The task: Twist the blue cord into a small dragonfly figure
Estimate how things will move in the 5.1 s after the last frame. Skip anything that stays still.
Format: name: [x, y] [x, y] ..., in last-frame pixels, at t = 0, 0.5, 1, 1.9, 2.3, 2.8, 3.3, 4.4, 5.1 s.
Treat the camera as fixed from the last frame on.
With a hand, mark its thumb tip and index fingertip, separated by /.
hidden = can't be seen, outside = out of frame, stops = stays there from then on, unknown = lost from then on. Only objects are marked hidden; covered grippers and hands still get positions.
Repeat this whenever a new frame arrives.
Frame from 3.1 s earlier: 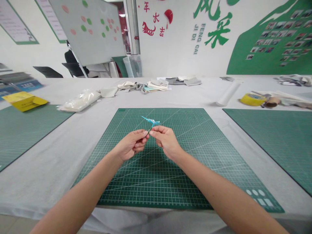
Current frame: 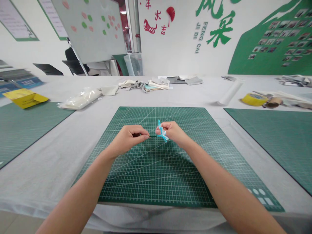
blue cord figure with green stem: [161, 135] [150, 120] [153, 127] [163, 149] [164, 149] [153, 121] [152, 123] [162, 147] [163, 148]
left hand: [148, 136]/[150, 140] [142, 127]/[142, 130] [144, 132]/[144, 135] [150, 147]/[150, 151] [151, 147]/[151, 151] [144, 128]/[144, 131] [143, 129]/[143, 132] [150, 145]/[150, 150] [150, 146]/[150, 150]
right hand: [155, 132]/[157, 133] [149, 140]/[151, 142] [150, 141]/[149, 144] [156, 131]/[156, 133] [157, 133]/[158, 134] [153, 137]/[154, 138] [149, 142]/[150, 144] [156, 131]/[156, 133] [156, 134]/[157, 135]

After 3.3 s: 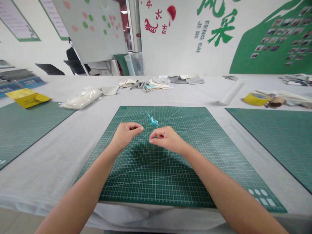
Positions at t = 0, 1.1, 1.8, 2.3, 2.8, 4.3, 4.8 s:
blue cord figure with green stem: [153, 123] [163, 147] [164, 148] [155, 123] [154, 126] [164, 148] [153, 122]
left hand: [144, 128]/[144, 131] [150, 145]/[150, 149] [150, 146]/[151, 150] [145, 129]/[145, 131] [144, 131]/[145, 134] [151, 146]/[152, 150] [145, 128]/[145, 131]
right hand: [150, 141]/[151, 143] [157, 131]/[157, 133] [157, 134]/[158, 134] [151, 141]/[153, 142] [151, 140]/[152, 142] [157, 135]/[158, 135] [152, 141]/[153, 141]

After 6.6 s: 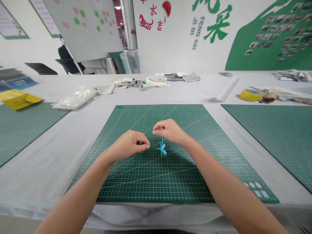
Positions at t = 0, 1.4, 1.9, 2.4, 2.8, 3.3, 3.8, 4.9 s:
blue cord figure with green stem: [161, 148] [150, 124] [159, 139] [162, 149] [158, 131] [150, 121] [155, 130] [164, 148]
left hand: [148, 146]/[148, 151] [141, 129]/[141, 132] [147, 141]/[148, 144] [149, 147]/[150, 151] [146, 135]/[147, 138] [141, 127]/[141, 130] [145, 135]/[145, 138] [150, 146]/[150, 151]
right hand: [154, 133]/[154, 134] [147, 139]/[148, 143] [152, 129]/[152, 132] [154, 131]/[155, 132] [152, 133]/[155, 134] [149, 142]/[150, 144] [150, 133]/[152, 135] [154, 131]/[155, 132]

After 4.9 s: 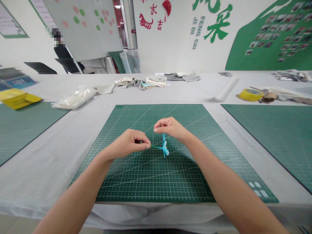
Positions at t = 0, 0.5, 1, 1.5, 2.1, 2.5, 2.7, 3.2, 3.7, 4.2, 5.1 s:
blue cord figure with green stem: [164, 148] [160, 135] [148, 117] [138, 109] [145, 113] [153, 120] stops
left hand: [150, 146]/[150, 151] [148, 139]/[148, 142] [141, 126]/[142, 124] [134, 121]/[135, 119] [140, 123]/[140, 121] [147, 129]/[148, 128] [146, 129]/[147, 128] [147, 129]/[148, 128] [147, 129]/[147, 130] [146, 130]/[146, 131] [146, 128]/[147, 127]
right hand: [154, 131]/[155, 131] [154, 131]/[156, 132] [150, 137]/[152, 137] [167, 121]/[168, 124] [149, 130]/[147, 120] [143, 136]/[144, 139] [143, 138]/[143, 141] [149, 137]/[143, 126] [150, 126]/[145, 123] [151, 125]/[147, 126] [151, 125]/[148, 128]

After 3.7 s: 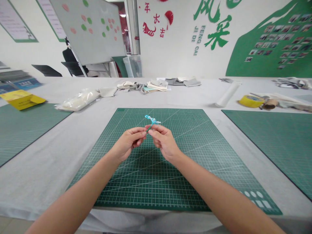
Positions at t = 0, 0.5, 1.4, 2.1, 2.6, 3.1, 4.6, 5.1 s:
blue cord figure with green stem: [152, 123] [152, 123] [153, 123] [154, 123] [147, 118] [146, 118] [151, 136] [158, 146]
left hand: [147, 133]/[147, 134] [147, 134]/[146, 135] [147, 133]/[147, 131] [147, 133]/[149, 130] [143, 129]/[144, 127] [142, 129]/[142, 127] [146, 139]/[149, 141] [145, 144]/[149, 148]
right hand: [150, 130]/[146, 127] [151, 129]/[147, 130] [151, 129]/[149, 132] [152, 129]/[152, 132] [150, 129]/[147, 130] [152, 134]/[148, 126] [152, 133]/[151, 135] [155, 135]/[154, 138]

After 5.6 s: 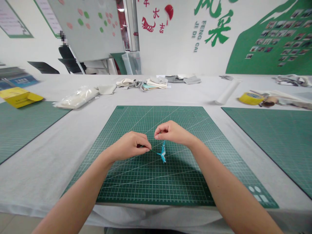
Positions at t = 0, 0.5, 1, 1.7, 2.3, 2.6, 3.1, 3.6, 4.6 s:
blue cord figure with green stem: [162, 153] [155, 124] [150, 120] [154, 125] [161, 142] [162, 148] [155, 124] [148, 117] [155, 136]
left hand: [148, 149]/[153, 154] [145, 131]/[146, 132] [142, 128]/[142, 127] [145, 135]/[148, 136] [146, 140]/[151, 144] [149, 145]/[153, 149] [145, 130]/[146, 131] [142, 127]/[142, 125] [142, 136]/[146, 139]
right hand: [156, 137]/[157, 140] [152, 135]/[154, 135] [148, 140]/[149, 143] [152, 131]/[150, 134] [155, 129]/[153, 132] [155, 133]/[156, 134] [154, 133]/[156, 133] [149, 141]/[150, 143] [154, 128]/[153, 131]

